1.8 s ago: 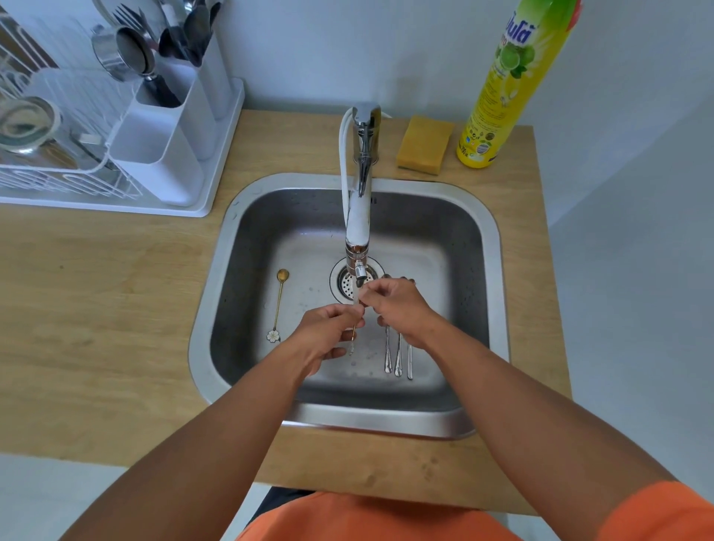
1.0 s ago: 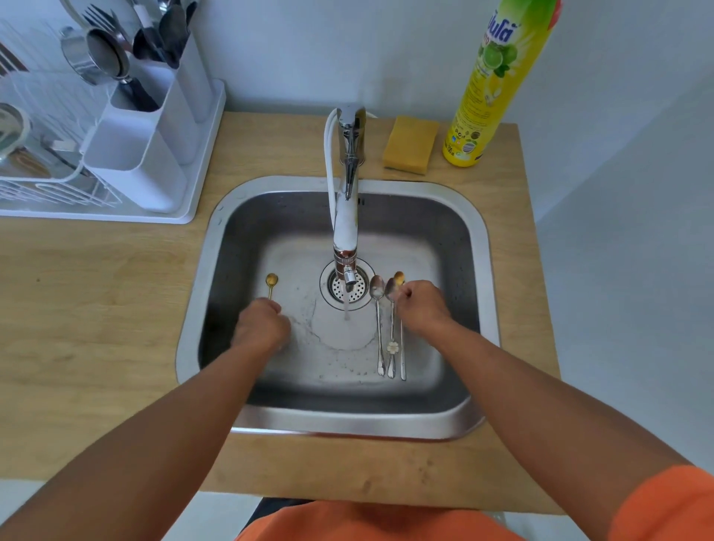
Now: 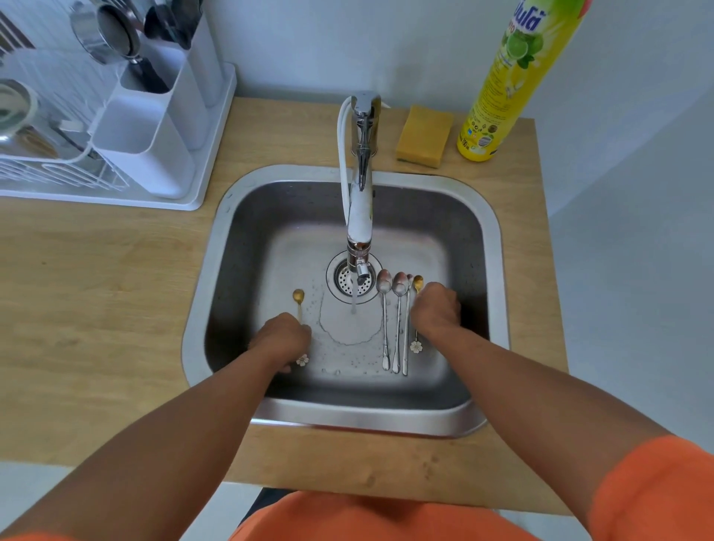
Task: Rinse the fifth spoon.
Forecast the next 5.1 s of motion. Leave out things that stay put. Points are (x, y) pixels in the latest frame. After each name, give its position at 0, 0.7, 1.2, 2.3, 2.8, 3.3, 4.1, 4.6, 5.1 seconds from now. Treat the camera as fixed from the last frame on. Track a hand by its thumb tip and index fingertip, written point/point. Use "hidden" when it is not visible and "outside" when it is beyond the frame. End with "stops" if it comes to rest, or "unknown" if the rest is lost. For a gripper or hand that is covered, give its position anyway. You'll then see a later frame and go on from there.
gold spoon with flower end: (300, 327) (355, 335) (368, 342) (379, 339) (379, 337) (383, 331) stops
left hand: (303, 325)/(297, 342) (354, 335)/(349, 355) (348, 317)/(352, 330) (355, 285)/(359, 298) (359, 286)/(355, 296) (355, 293)/(358, 294) (347, 294)/(366, 292) (366, 299)/(362, 304) (354, 291)/(370, 287)
right hand: (428, 309)/(422, 309) (356, 314)/(359, 324) (357, 319)/(361, 325) (364, 311)/(365, 324) (361, 308)/(363, 323) (368, 304)/(364, 315) (367, 308)/(366, 322) (360, 299)/(368, 323) (365, 302)/(363, 316)

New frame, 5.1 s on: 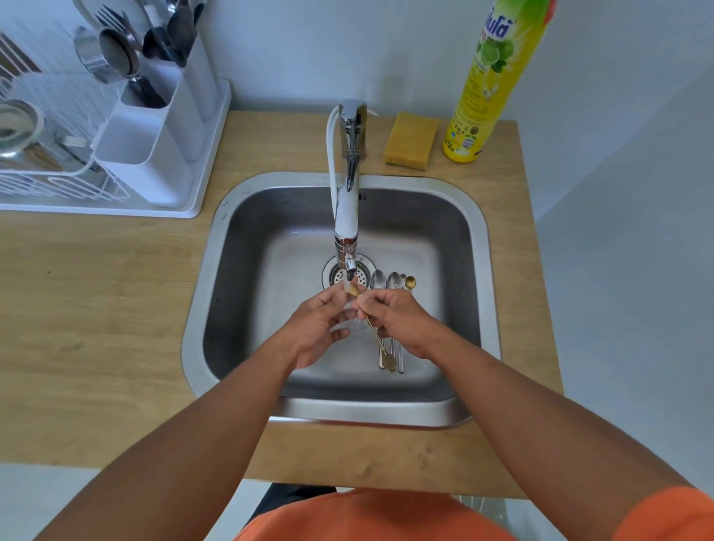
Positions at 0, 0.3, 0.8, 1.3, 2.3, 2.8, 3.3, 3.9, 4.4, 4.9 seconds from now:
gold spoon with flower end: (373, 326) (360, 333) (356, 332) (352, 317) (347, 310) (348, 305) (378, 286) (422, 304) stops
left hand: (347, 290)/(362, 285) (343, 281)/(343, 291) (344, 286)/(345, 285) (348, 314)/(357, 317) (349, 311)/(350, 317) (348, 299)/(349, 308) (350, 331)/(354, 333) (347, 329)/(349, 337) (323, 313)/(329, 318) (303, 113)/(305, 108)
right hand: (357, 300)/(356, 313) (348, 304)/(350, 320) (347, 302)/(349, 318) (352, 293)/(348, 298) (347, 292)/(343, 295) (348, 292)/(348, 292) (381, 288)/(374, 294) (427, 313)/(423, 315) (429, 322)/(430, 314) (410, 322)/(411, 319)

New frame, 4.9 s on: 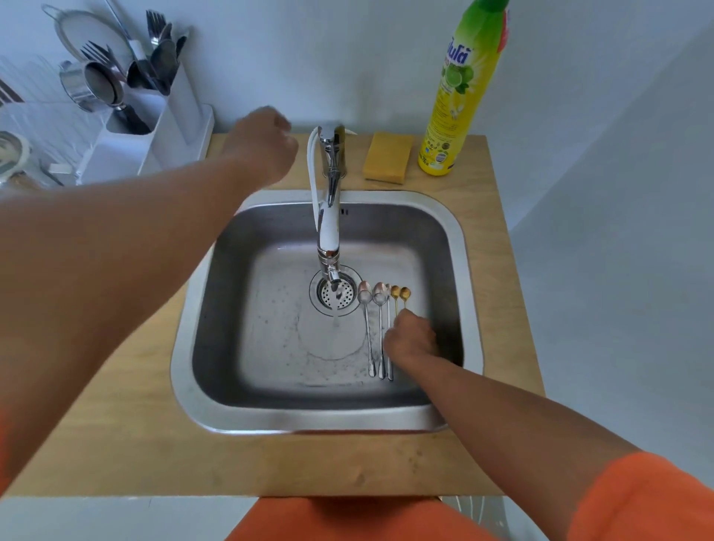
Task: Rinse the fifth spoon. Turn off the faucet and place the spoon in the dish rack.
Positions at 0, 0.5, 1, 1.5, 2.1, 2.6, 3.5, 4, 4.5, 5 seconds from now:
silver teaspoon: (368, 328) (368, 328) (368, 328) (368, 328) (363, 338) (319, 342) outside (72, 159) (98, 189) (119, 190)
silver teaspoon: (380, 330) (380, 330) (380, 330) (380, 330) (380, 330) (377, 329) (309, 346) (200, 225) (97, 48) (104, 130)
left hand: (283, 135)/(285, 130) (316, 164)/(339, 137) (300, 266)/(304, 265) (360, 320)/(352, 335) (364, 335)/(354, 341) (314, 336)/(318, 345) (8, 85)/(29, 94) (96, 166)/(98, 189) (111, 198)/(97, 196) (147, 251)/(137, 252)
right hand: (397, 330)/(397, 327) (385, 332)/(384, 332) (388, 327)/(389, 328) (391, 326)/(394, 330) (391, 325)/(390, 330) (382, 327)/(386, 327) (307, 349)/(319, 351) (202, 239)/(209, 247) (108, 72)/(113, 84) (116, 144)/(115, 156)

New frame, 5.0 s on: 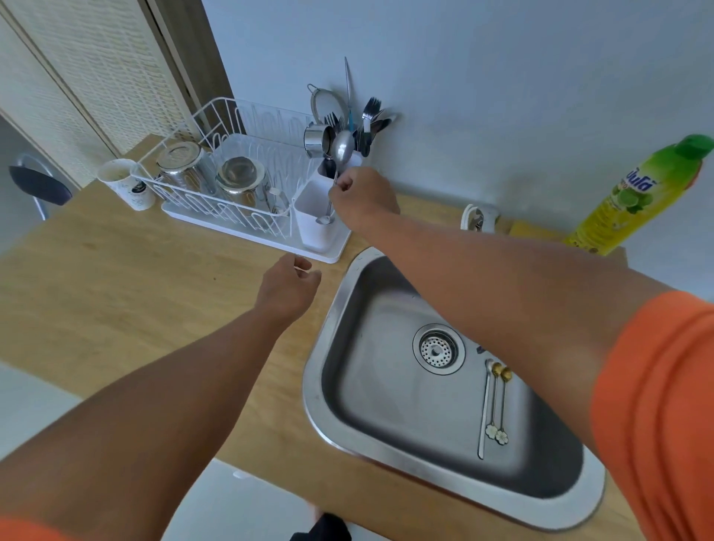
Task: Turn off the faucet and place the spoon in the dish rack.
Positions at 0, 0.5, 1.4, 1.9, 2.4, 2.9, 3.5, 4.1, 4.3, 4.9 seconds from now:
gold spoon with flower end: (494, 402) (494, 402) (494, 402) (494, 402) (494, 402) (495, 399) (455, 397) (380, 292) (381, 229) (340, 161)
silver teaspoon: (336, 177) (330, 211) stops
long thin silver stirring spoon: (485, 409) (485, 409) (485, 409) (485, 409) (478, 402) (451, 406) (405, 317) (283, 165) (288, 190) (302, 212)
left hand: (317, 270)/(308, 268) (353, 281)/(348, 282) (457, 373)/(456, 379) (490, 399)/(480, 403) (474, 395)/(470, 400) (457, 394)/(447, 393) (399, 313)/(395, 319) (279, 163)/(275, 164) (283, 182)/(275, 183) (300, 213)/(296, 218)
right hand: (339, 188)/(334, 197) (381, 261)/(372, 271) (502, 403)/(499, 408) (516, 402)/(510, 404) (509, 397)/(510, 402) (498, 398)/(503, 404) (455, 396)/(460, 405) (379, 298)/(386, 306) (381, 238)/(386, 245) (347, 158)/(347, 163)

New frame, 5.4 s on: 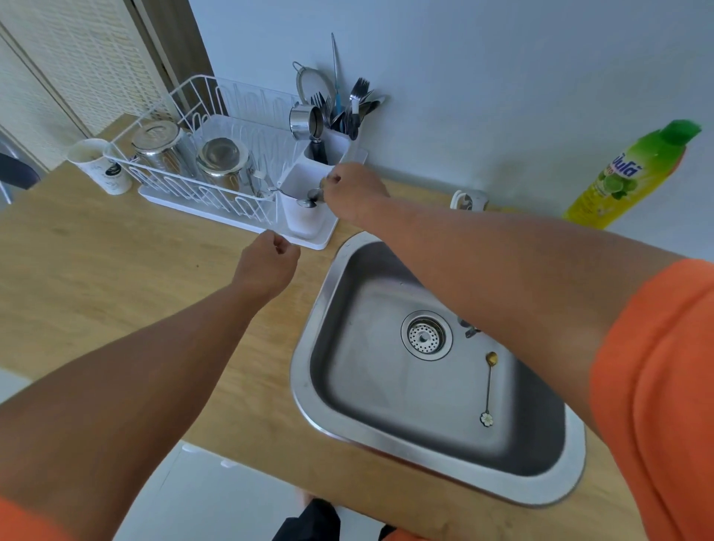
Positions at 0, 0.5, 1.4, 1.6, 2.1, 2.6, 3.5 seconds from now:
gold spoon with flower end: (489, 389) (489, 388) (490, 386) (488, 387) (394, 349) (358, 175) (325, 175)
left hand: (294, 245)/(288, 252) (298, 292)/(298, 279) (302, 311)/(298, 279) stops
right hand: (338, 182)/(333, 191) (379, 309)/(373, 313) (489, 391)/(493, 391) (488, 396)/(489, 397) (393, 358)/(399, 367) (347, 197)/(353, 202) (331, 175)/(329, 192)

